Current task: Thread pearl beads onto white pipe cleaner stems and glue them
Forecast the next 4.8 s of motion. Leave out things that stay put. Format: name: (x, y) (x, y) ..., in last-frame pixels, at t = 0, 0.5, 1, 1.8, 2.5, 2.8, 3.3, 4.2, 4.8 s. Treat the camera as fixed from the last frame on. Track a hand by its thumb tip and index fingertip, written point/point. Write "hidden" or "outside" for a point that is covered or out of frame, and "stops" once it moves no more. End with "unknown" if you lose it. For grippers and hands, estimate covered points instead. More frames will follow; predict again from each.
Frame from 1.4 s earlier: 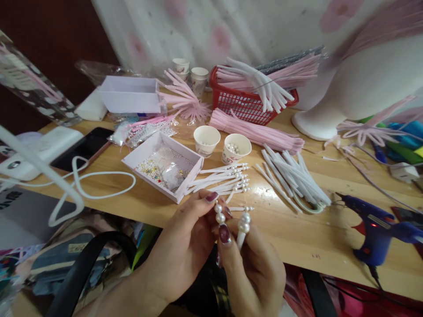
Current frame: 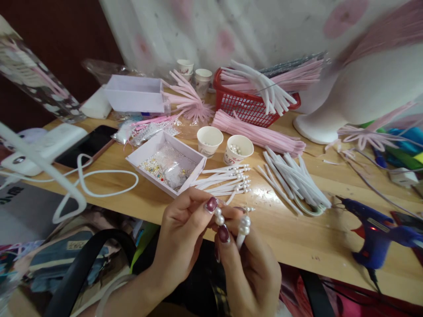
bent white pipe cleaner with pearl beads: (234, 229) (237, 219) (254, 240) (240, 224) (234, 224) (235, 224) (232, 219) (231, 220) (237, 221)
left hand: (226, 197)/(220, 205) (224, 214)/(227, 205) (232, 235)/(248, 232) (227, 212)/(226, 208) (219, 200)/(218, 205) (219, 198)/(216, 204) (224, 208)/(220, 212) (221, 211)/(221, 204) (230, 209)/(230, 211)
right hand: (222, 231)/(211, 241) (221, 224)/(211, 222) (229, 233)/(216, 222) (224, 224)/(211, 227) (222, 229)/(214, 208) (223, 229)/(209, 214) (230, 220)/(214, 241) (229, 223)/(223, 244) (233, 224)/(229, 250)

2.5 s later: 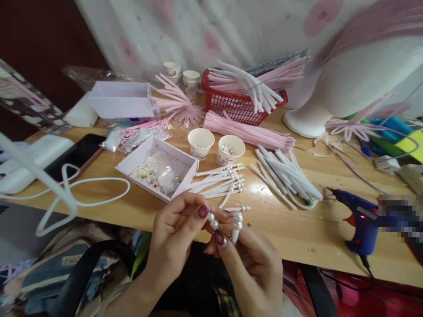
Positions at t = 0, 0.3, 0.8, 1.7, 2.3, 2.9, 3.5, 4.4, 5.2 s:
bent white pipe cleaner with pearl beads: (227, 227) (228, 227) (225, 222) (225, 223) (230, 224) (232, 225) (234, 224) (227, 223) (205, 222)
left hand: (210, 204)/(210, 210) (210, 203)/(208, 208) (216, 212)/(213, 216) (212, 216)/(212, 209) (222, 213)/(221, 215) (219, 213)/(221, 219) (230, 222)/(225, 210) (225, 219)/(209, 208) (221, 205)/(223, 220)
right hand: (217, 233)/(206, 213) (217, 232)/(202, 219) (224, 223)/(210, 245) (222, 226)/(217, 248) (226, 227)/(224, 254) (229, 227)/(226, 255) (227, 234)/(219, 211) (220, 237)/(207, 224) (245, 222)/(240, 221)

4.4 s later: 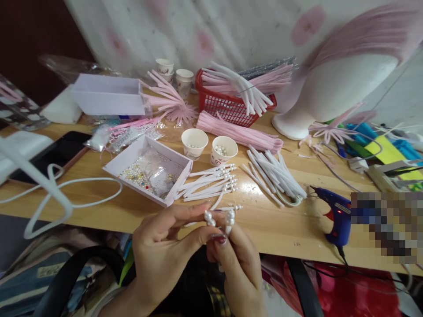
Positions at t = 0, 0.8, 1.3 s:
bent white pipe cleaner with pearl beads: (222, 223) (200, 223) (205, 214)
left hand: (220, 219)/(205, 209) (217, 206)/(218, 220) (226, 210)/(219, 216)
right hand: (214, 237)/(202, 225) (238, 221)/(234, 221) (393, 251)/(405, 268)

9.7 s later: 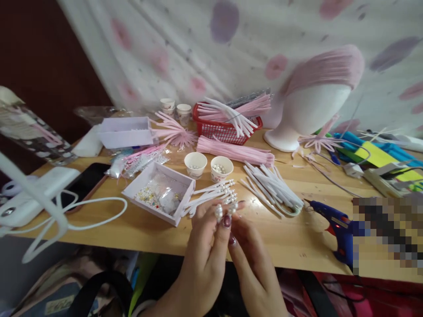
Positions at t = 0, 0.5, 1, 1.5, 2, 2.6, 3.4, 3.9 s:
bent white pipe cleaner with pearl beads: (225, 216) (235, 217) (234, 219) (245, 226) (243, 220) (244, 221) stops
left hand: (229, 214)/(241, 211) (172, 183)/(180, 182) (168, 180)/(171, 188) (207, 201)/(202, 225) (220, 197)/(217, 204) (225, 201)/(220, 204) (229, 214)/(225, 210) (230, 216)/(227, 211)
right hand: (227, 237)/(224, 213) (227, 214)/(223, 214) (230, 209)/(218, 211) (241, 215)/(228, 227) (239, 216)/(227, 234) (236, 216)/(229, 232) (240, 217)/(239, 248) (237, 223)/(241, 247)

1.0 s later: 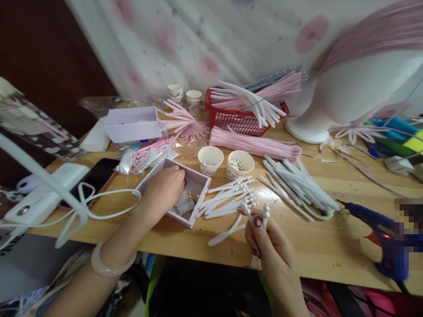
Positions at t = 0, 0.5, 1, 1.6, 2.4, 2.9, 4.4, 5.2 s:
bent white pipe cleaner with pearl beads: (259, 227) (273, 236) (276, 233) (277, 234) (278, 236) (277, 236) (263, 224) (263, 224)
left hand: (180, 178)/(183, 185) (230, 207)/(224, 235) (243, 202)/(238, 208) (250, 208)/(242, 210) (257, 224)/(251, 219) (257, 226)/(254, 220) (248, 231)/(251, 214) (250, 232)/(251, 214)
right hand: (254, 215)/(238, 215) (269, 224)/(251, 235) (271, 229)/(257, 249) (267, 228)/(260, 248) (273, 231)/(271, 267) (267, 235)/(274, 265) (259, 227)/(251, 243) (259, 227)/(250, 242)

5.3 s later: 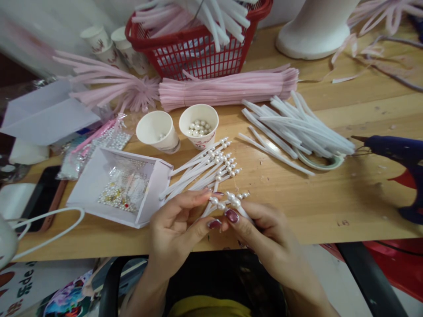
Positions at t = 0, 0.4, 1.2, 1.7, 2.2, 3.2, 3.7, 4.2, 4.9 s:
bent white pipe cleaner with pearl beads: (232, 206) (232, 208) (236, 210) (232, 206) (236, 205) (237, 205) (238, 204) (240, 203) (249, 210)
left hand: (216, 219)/(209, 199) (205, 205)/(211, 203) (206, 204)/(212, 201) (207, 198)/(210, 201) (207, 198)/(209, 196) (216, 197)/(211, 197) (218, 195)/(216, 198) (223, 193)/(215, 198) (221, 196)/(222, 186)
right hand: (224, 214)/(213, 236) (222, 212)/(209, 222) (223, 212)/(230, 240) (230, 210)/(235, 226) (232, 209)/(236, 225) (233, 207)/(237, 226) (234, 207)/(236, 224) (236, 206)/(238, 223) (241, 206)/(242, 221)

